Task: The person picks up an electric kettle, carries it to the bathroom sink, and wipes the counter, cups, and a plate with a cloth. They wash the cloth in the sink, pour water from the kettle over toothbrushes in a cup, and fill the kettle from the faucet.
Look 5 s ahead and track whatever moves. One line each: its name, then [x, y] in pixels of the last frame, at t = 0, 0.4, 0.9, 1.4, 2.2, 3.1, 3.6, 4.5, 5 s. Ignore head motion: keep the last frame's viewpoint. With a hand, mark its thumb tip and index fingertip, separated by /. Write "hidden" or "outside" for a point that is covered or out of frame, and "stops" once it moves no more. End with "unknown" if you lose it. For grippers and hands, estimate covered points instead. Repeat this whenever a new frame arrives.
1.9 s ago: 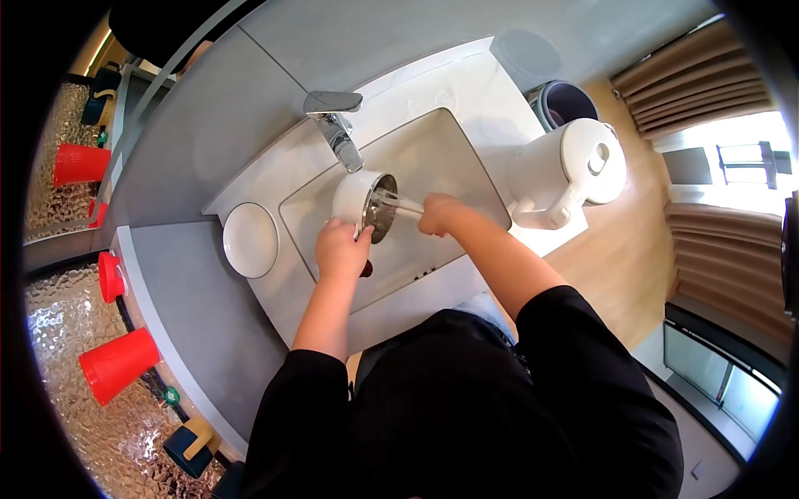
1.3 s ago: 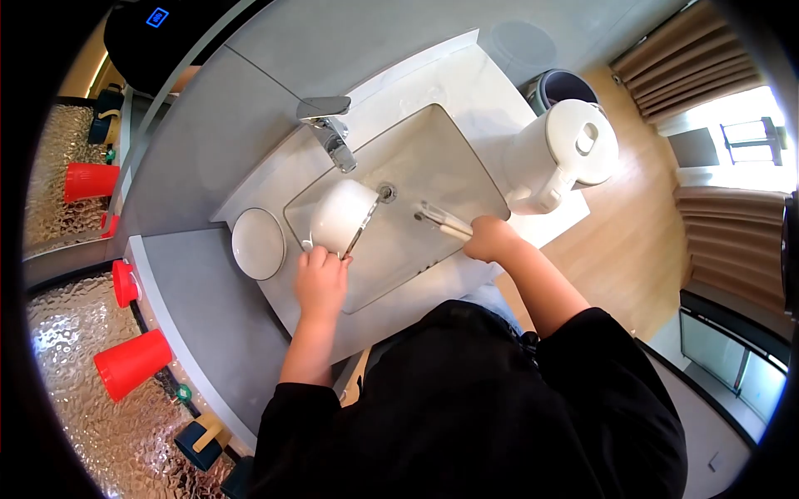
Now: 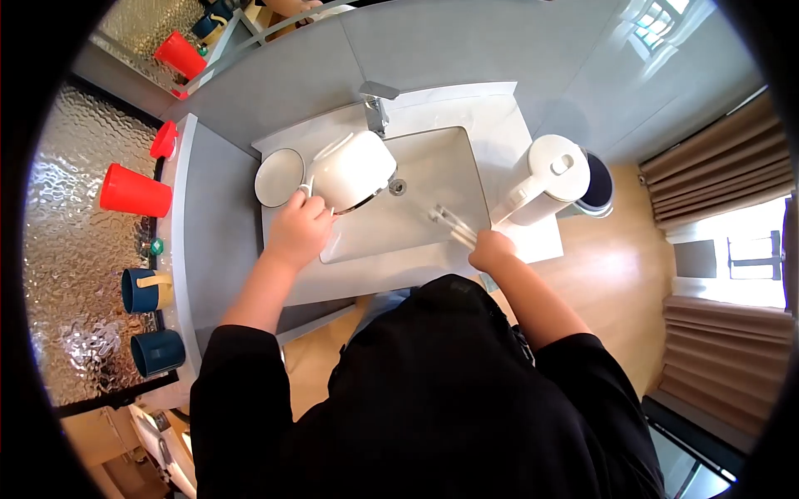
white cup with steel interior: [353, 171] [379, 159] [369, 143] [306, 258] [293, 273] [284, 268] stops
bunch of white toothbrushes: [454, 226] [459, 233] [460, 230] [422, 222] [302, 279] [286, 283] stops
white electric kettle: [543, 180] [543, 180] [543, 180] [543, 180] [543, 180] [543, 180] [540, 193] [347, 207] [299, 224]
dark red-brown cloth: hidden hidden hidden [340, 318] [316, 328] [283, 313] [291, 324] [302, 352] [342, 408]
left hand: [331, 218]/[322, 221] [347, 217]/[341, 221] [340, 201]/[331, 210] [305, 293]/[314, 298] [292, 306]/[299, 310] [262, 289]/[265, 288] [259, 299]/[264, 300] [287, 334]/[280, 328] [322, 397]/[324, 396]
right hand: [478, 255]/[481, 248] [488, 263]/[491, 254] [490, 259]/[493, 251] [452, 256]/[451, 240] [302, 290]/[302, 258] [517, 200]/[515, 194] [566, 209]/[559, 228] [320, 200]/[345, 202] [252, 240]/[274, 220]

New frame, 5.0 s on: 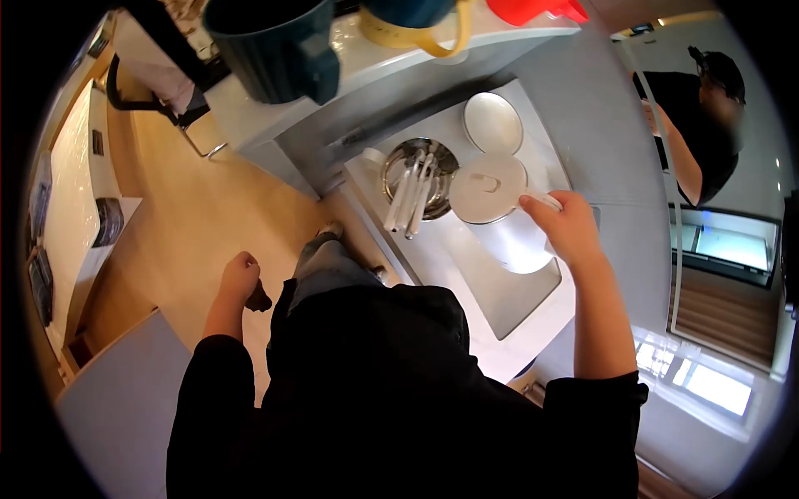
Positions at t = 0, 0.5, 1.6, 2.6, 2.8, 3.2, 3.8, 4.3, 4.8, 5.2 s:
white electric kettle: [503, 211] [508, 196] [508, 178] [518, 192] [515, 192] [507, 182] [507, 177] [503, 176] [507, 176] [503, 165]
dark red-brown cloth: [257, 297] [256, 341] [256, 331] [257, 329] [259, 325] [259, 326] [262, 330] [264, 329] [265, 327] [267, 323]
left hand: [253, 268]/[253, 266] [247, 317]/[246, 319] [248, 306]/[248, 307] [250, 304]/[250, 305] [251, 301]/[251, 302] [253, 302]/[253, 302] [255, 307]/[255, 308] [257, 305]/[257, 306] [257, 304]/[257, 304] [260, 301]/[260, 301]
right hand: [525, 202]/[538, 217] [513, 179]/[535, 185] [502, 152]/[534, 157] [502, 166]/[537, 162] [497, 168]/[535, 165] [482, 159]/[519, 158] [469, 151]/[503, 147] [465, 150]/[500, 148] [464, 162]/[505, 147] [464, 167]/[506, 160]

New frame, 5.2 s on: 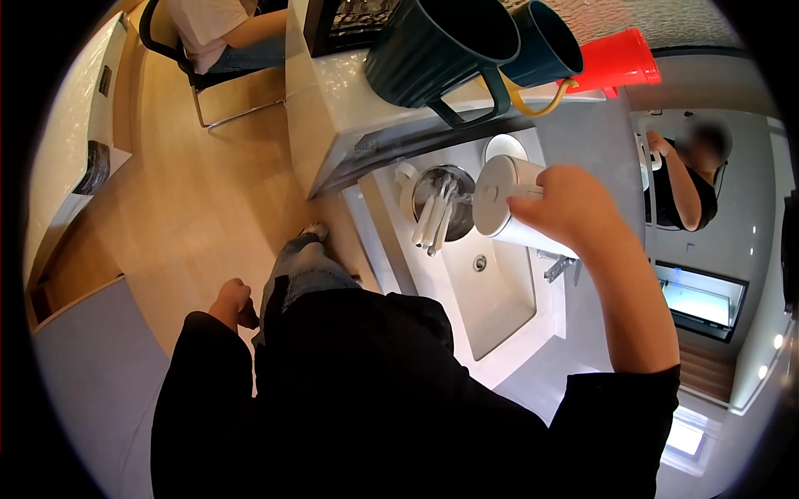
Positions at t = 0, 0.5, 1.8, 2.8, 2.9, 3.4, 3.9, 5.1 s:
white cup with steel interior: [444, 202] [444, 202] [444, 202] [444, 202] [444, 202] [444, 202] [436, 197] [525, 156]
white electric kettle: [528, 206] [546, 201] [532, 197] [524, 220] [527, 229] [559, 304] [522, 429] [491, 455]
dark red-brown cloth: [248, 314] [247, 318] [247, 313] [248, 302] [251, 293] [342, 247] [374, 198] [473, 166]
left hand: [244, 290]/[243, 290] [242, 294]/[241, 294] [245, 288]/[244, 287] [248, 276]/[249, 276] [255, 263]/[257, 260] [371, 210]/[385, 191] [397, 176]/[404, 167] [491, 151]/[494, 148]
right hand: [520, 206]/[548, 206] [515, 221]/[543, 225] [495, 239]/[521, 237] [531, 224]/[550, 232] [544, 232]/[555, 243] [594, 346]/[579, 355] [527, 469]/[515, 468] [496, 496]/[481, 496]

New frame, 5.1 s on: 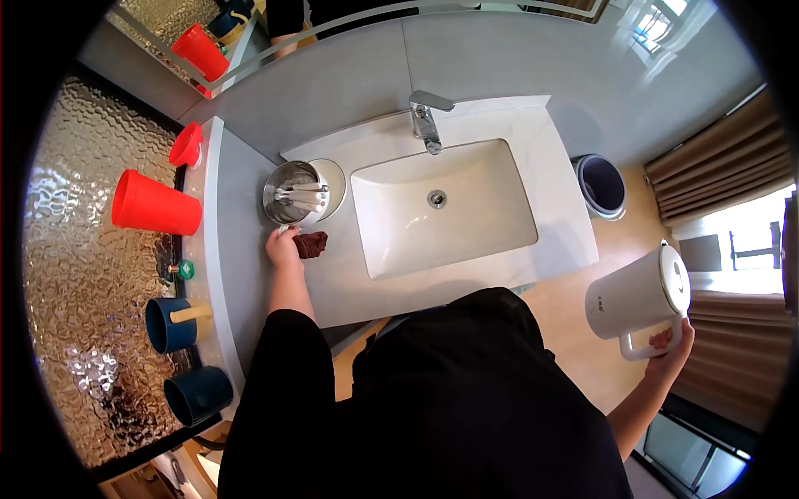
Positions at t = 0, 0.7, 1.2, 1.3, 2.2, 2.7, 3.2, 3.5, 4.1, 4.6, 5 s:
white cup with steel interior: [295, 193] [309, 186] stops
bunch of white toothbrushes: [301, 196] [301, 196] [301, 196] [301, 196] [301, 196] [304, 193] [310, 191] [310, 194] [317, 184] stops
white electric kettle: [637, 294] [625, 284] [565, 225] [536, 216] [331, 370] [307, 424] [300, 395] [294, 383] [380, 263] [471, 207] [443, 188]
dark red-brown cloth: [310, 245] [319, 248] [408, 304] [429, 319] [387, 453] [361, 485] hidden hidden hidden hidden [456, 276]
left hand: [294, 229]/[292, 224] [300, 232]/[288, 229] [417, 266]/[420, 260] [457, 279]/[463, 276] [358, 432]/[351, 425] [335, 467]/[330, 465] [324, 444]/[321, 444] [320, 433]/[315, 434] [387, 334]/[369, 331] [470, 258]/[459, 257] [457, 242]/[444, 245]
right hand: [687, 320]/[673, 338] [674, 315]/[661, 328] [616, 251]/[604, 263] [584, 248]/[575, 247] [410, 369]/[389, 377] [331, 195]/[311, 189] [328, 190]/[313, 187] [325, 196]/[309, 188] [400, 265]/[384, 242] [480, 218]/[481, 187] [472, 202]/[472, 163]

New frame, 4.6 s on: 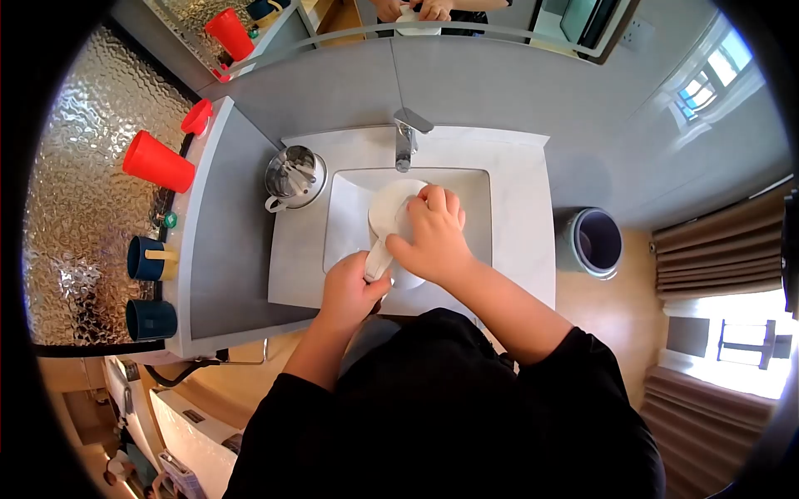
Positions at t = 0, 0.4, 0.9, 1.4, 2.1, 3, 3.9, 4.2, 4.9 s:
white electric kettle: [399, 227] [390, 204] [381, 205] [394, 186] [402, 194] [408, 193] [402, 197] stops
dark red-brown cloth: hidden [378, 287] [371, 262] [365, 241] [368, 243] [371, 235] [367, 239] stops
left hand: [385, 273]/[378, 270] [388, 257]/[376, 257] [369, 246]/[363, 243] [377, 219]/[369, 212] [369, 213]/[368, 206] [371, 210]/[374, 203] [366, 214]/[371, 206] stops
right hand: [399, 239]/[412, 211] [392, 222]/[400, 186] [358, 240]/[363, 213] [434, 114]/[440, 117] [525, 253]/[520, 251] [493, 444]/[490, 447] [501, 416]/[499, 418] [500, 403]/[497, 404] unknown

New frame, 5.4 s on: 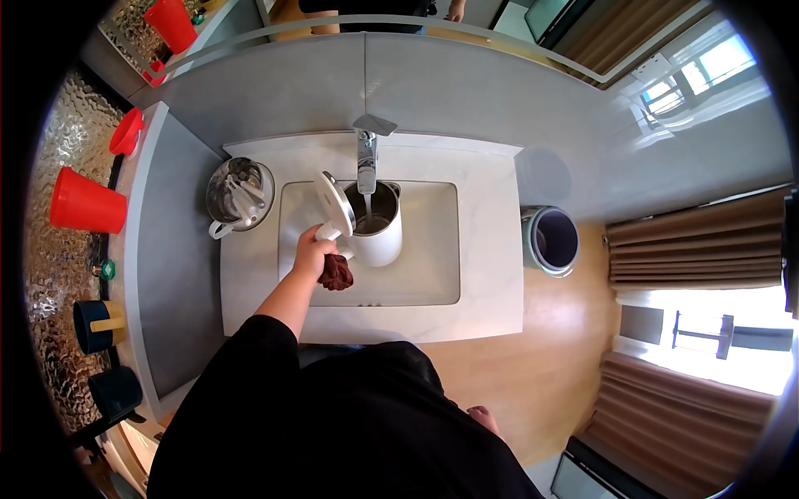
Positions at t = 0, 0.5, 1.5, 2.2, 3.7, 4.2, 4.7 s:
white electric kettle: [371, 223] [375, 218] [376, 215] [375, 218] [283, 449] outside outside
dark red-brown cloth: [335, 272] [335, 270] [331, 263] [331, 264] hidden hidden outside
chrome faucet lever: [376, 125] [376, 125] [375, 125] [380, 130] [372, 143] stops
left hand: [332, 245]/[336, 235] [331, 246]/[334, 236] [331, 240]/[335, 229] [331, 241]/[335, 230] [295, 461]/[286, 445] outside outside
right hand: [469, 409]/[467, 410] [485, 318]/[476, 315] [402, 152]/[388, 126] [405, 172]/[397, 144] [288, 468]/[277, 455] outside outside

